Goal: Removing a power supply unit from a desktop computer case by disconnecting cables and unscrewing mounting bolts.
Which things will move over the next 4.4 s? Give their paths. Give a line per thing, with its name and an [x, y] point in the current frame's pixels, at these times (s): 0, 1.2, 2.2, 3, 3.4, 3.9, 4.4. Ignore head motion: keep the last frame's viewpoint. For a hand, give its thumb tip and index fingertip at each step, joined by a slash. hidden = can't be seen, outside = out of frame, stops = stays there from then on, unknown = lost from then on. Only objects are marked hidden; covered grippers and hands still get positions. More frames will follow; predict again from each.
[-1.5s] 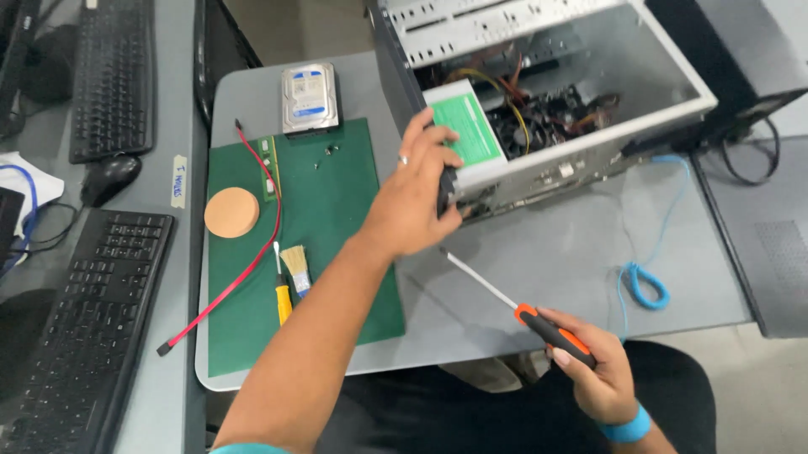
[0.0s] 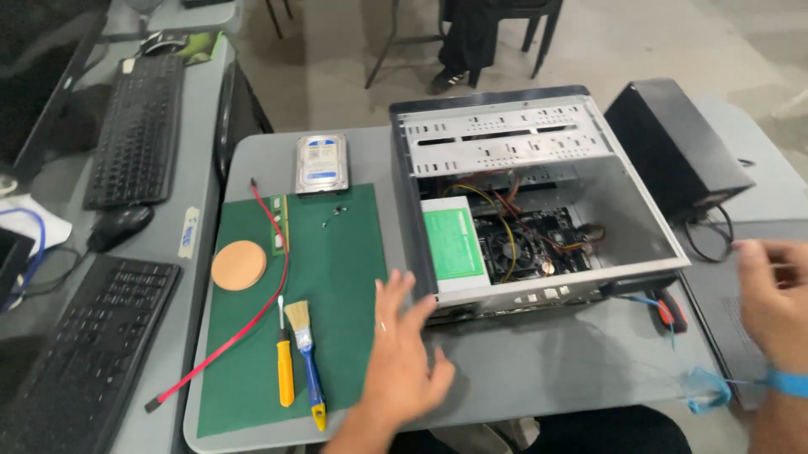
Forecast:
grey power supply with green label: [453, 246] [460, 245] [457, 238] [463, 231] [476, 230] [484, 216] [485, 209]
left hand: [440, 352]/[435, 304] [432, 357]/[446, 317] [485, 359]/[474, 308] [485, 365]/[491, 325] [478, 361]/[495, 338] [478, 362]/[489, 332] [492, 366]/[505, 333]
right hand: [737, 245]/[732, 255] [470, 297]/[432, 196] [453, 268]/[441, 188] [484, 284]/[442, 192] [504, 284]/[461, 191] [515, 243]/[487, 168] [528, 217]/[493, 153]

